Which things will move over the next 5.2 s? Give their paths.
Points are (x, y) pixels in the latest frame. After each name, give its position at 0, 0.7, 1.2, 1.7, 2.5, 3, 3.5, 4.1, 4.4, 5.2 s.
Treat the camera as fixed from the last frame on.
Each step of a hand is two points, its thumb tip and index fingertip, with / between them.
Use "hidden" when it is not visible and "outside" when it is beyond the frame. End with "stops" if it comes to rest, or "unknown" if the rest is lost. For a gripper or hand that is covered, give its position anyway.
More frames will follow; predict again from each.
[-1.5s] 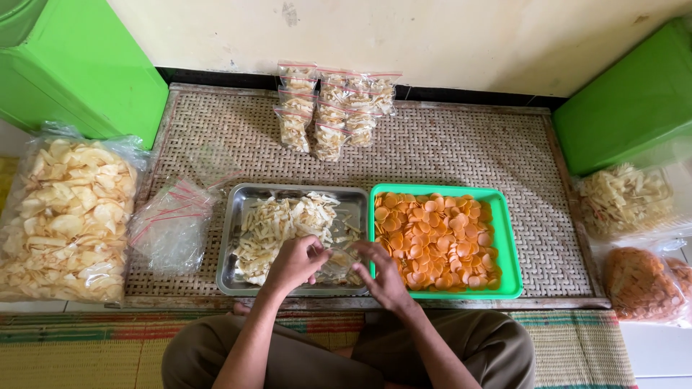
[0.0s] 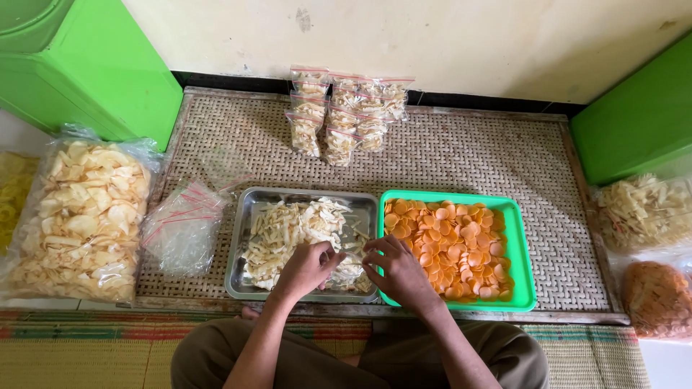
left hand: (343, 258)/(335, 265) (340, 261)/(336, 262) (333, 270)/(334, 271) (339, 270)/(335, 271) (334, 266)/(328, 271) (336, 264)/(328, 271) (335, 266)/(328, 273) (341, 280)/(328, 280) (341, 280)/(328, 279) (341, 271)/(330, 275)
right hand: (364, 266)/(366, 266) (359, 280)/(359, 279) (354, 288)/(355, 287) (348, 233)/(345, 223) (336, 231)/(340, 230) (353, 257)/(353, 254) (354, 269)/(354, 269) (337, 237)/(337, 228) (336, 235)/(338, 230) (337, 229)/(338, 229)

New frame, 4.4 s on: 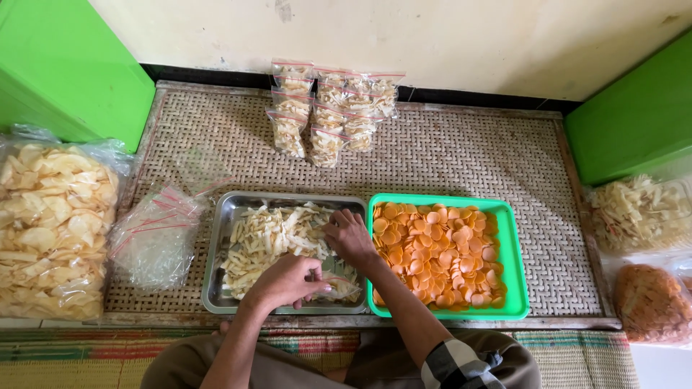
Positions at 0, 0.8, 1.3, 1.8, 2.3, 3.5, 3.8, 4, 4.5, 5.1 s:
left hand: (330, 288)/(317, 287) (331, 280)/(320, 283) (330, 274)/(323, 278) (322, 265)/(323, 268) (324, 266)/(324, 265) (327, 268)/(335, 259) (324, 273)/(326, 274) (324, 278)/(326, 277) (319, 277)/(316, 278) (319, 273)/(318, 275)
right hand: (326, 237)/(328, 232) (327, 232)/(328, 231) (362, 239)/(361, 235) (353, 270)/(355, 273) (347, 272)/(350, 276) (348, 288)/(347, 294) (351, 272)/(347, 265) (351, 248)/(346, 240) (328, 256)/(329, 248) (350, 257)/(351, 252)

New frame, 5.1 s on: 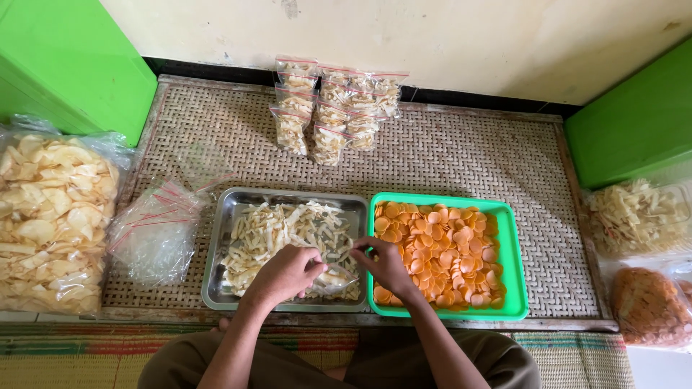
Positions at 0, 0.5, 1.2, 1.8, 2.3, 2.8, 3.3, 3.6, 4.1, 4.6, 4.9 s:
left hand: (321, 270)/(320, 272) (327, 267)/(322, 272) (328, 278)/(318, 281) (316, 293)/(315, 293) (322, 279)/(320, 284) (320, 271)/(317, 278) (321, 270)/(319, 276) (321, 268)/(317, 273) (317, 273)/(314, 274) (319, 265)/(316, 268) (314, 274)/(317, 270)
right hand: (352, 255)/(352, 250) (341, 280)/(339, 273) (345, 310)/(336, 304) (353, 263)/(343, 256) (346, 259)/(350, 260) (356, 254)/(355, 249) (339, 276)/(336, 274) (337, 278)/(338, 270) (339, 275)/(334, 263) (345, 290)/(339, 288) (364, 258)/(362, 247)

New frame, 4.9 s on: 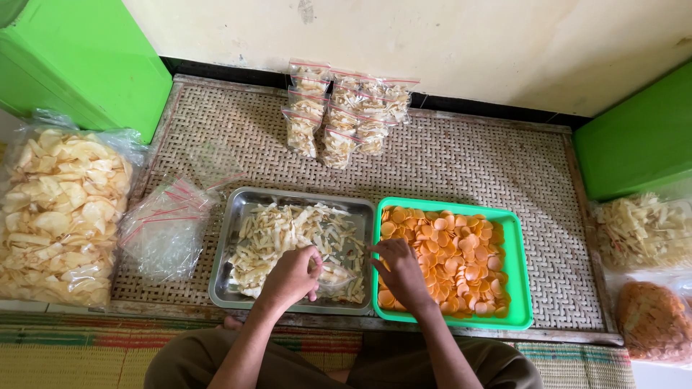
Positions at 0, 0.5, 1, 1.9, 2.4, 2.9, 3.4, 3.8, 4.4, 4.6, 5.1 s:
left hand: (320, 274)/(323, 271) (328, 264)/(329, 263) (325, 269)/(325, 260) (322, 267)/(323, 267) (318, 260)/(322, 265) (321, 266)/(322, 267) (322, 265)/(322, 265) (319, 260)/(321, 264) stops
right hand: (369, 261)/(369, 250) (355, 278)/(365, 277) (365, 260)/(369, 258) (377, 246)/(372, 242) (354, 275)/(359, 274) (367, 261)/(368, 262) (343, 265)/(344, 265) (373, 259)/(371, 254) (365, 282)/(361, 285) (361, 288)/(360, 284) (355, 293)/(357, 291)

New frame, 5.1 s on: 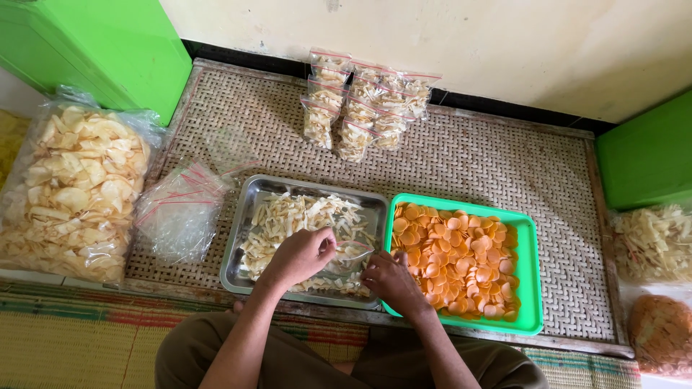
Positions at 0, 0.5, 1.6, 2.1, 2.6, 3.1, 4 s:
left hand: (332, 247)/(331, 252) (337, 253)/(333, 257) (349, 241)/(341, 247) (352, 243)/(348, 244) (351, 244)/(347, 244) stops
right hand: (364, 285)/(366, 283) (362, 264)/(359, 256) (363, 271)/(361, 272) (373, 273)/(372, 266) (364, 273)/(365, 272) (379, 268)/(378, 265) (375, 264)/(374, 259)

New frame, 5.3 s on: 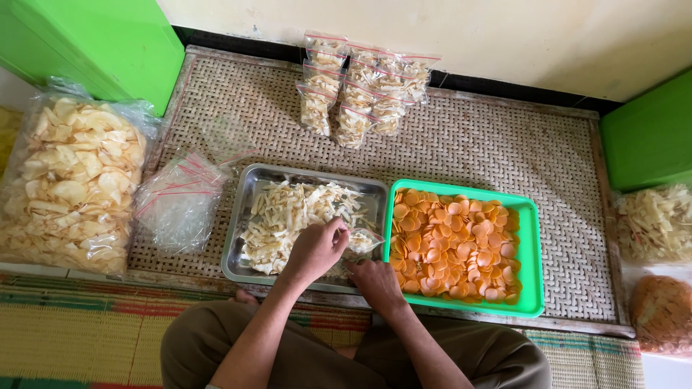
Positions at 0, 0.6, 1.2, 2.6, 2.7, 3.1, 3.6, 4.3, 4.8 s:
right hand: (356, 277)/(348, 269) (360, 276)/(360, 274) (372, 247)/(367, 241) (342, 277)/(341, 270) (335, 278)/(340, 264) (340, 266)/(341, 264) (350, 268)/(353, 270) (350, 270)/(349, 275) (355, 276)/(352, 270)

